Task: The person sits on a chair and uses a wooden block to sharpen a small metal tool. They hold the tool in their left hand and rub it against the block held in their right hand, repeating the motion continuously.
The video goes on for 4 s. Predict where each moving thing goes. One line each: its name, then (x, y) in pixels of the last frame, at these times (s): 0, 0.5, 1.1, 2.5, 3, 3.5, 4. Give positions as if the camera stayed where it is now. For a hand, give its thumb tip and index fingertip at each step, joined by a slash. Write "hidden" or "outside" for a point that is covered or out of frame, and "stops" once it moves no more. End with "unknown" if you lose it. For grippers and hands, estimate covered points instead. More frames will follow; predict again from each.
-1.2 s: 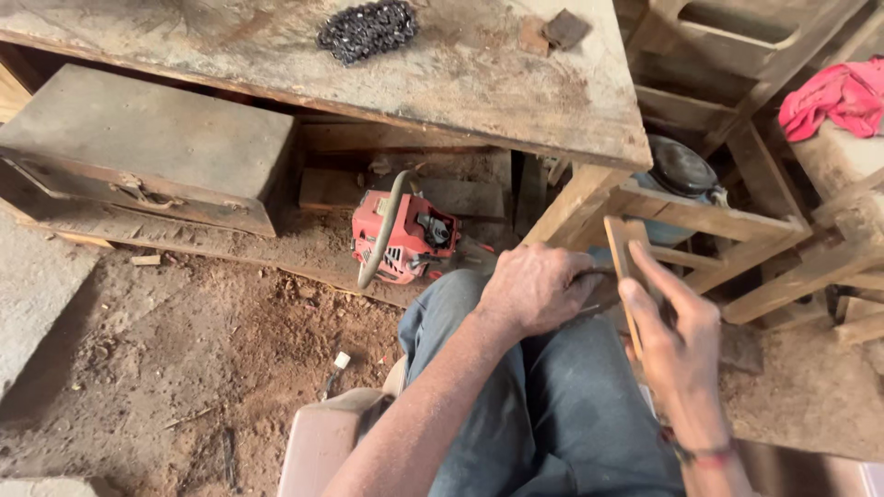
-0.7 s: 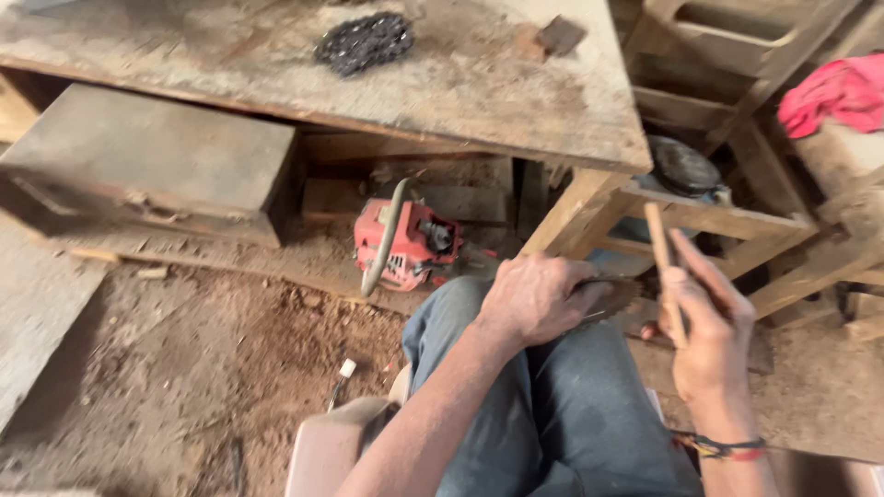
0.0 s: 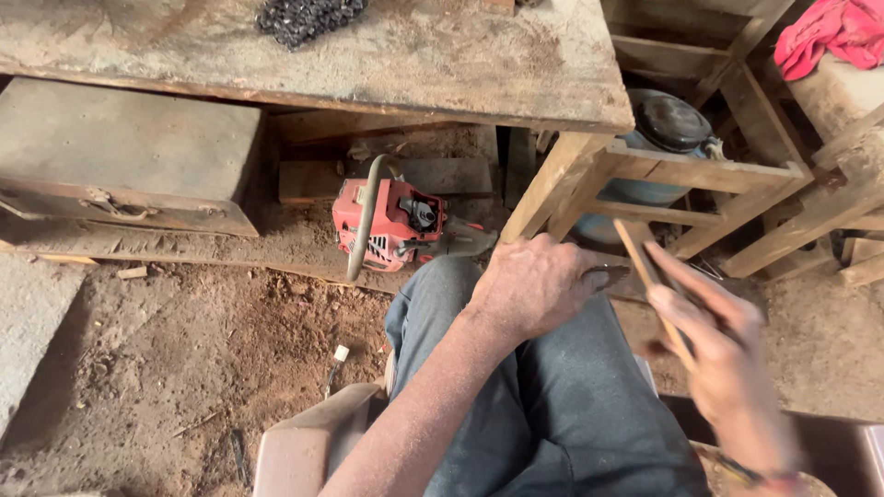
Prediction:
wooden sharpening block: (658, 293) (705, 344) (685, 325) (675, 328) (652, 295) (637, 283) (643, 290)
left hand: (599, 279)/(599, 266) (603, 280)/(585, 276) (580, 268)/(566, 261) (608, 287)/(610, 279) (601, 286)/(605, 277) (600, 286)/(602, 279) (596, 284)/(586, 282)
right hand: (654, 292)/(650, 248) (708, 341)/(696, 301) (689, 328)/(681, 287) (674, 325)/(670, 286) (642, 297)/(641, 259) (630, 288)/(629, 247) (642, 300)/(643, 261)

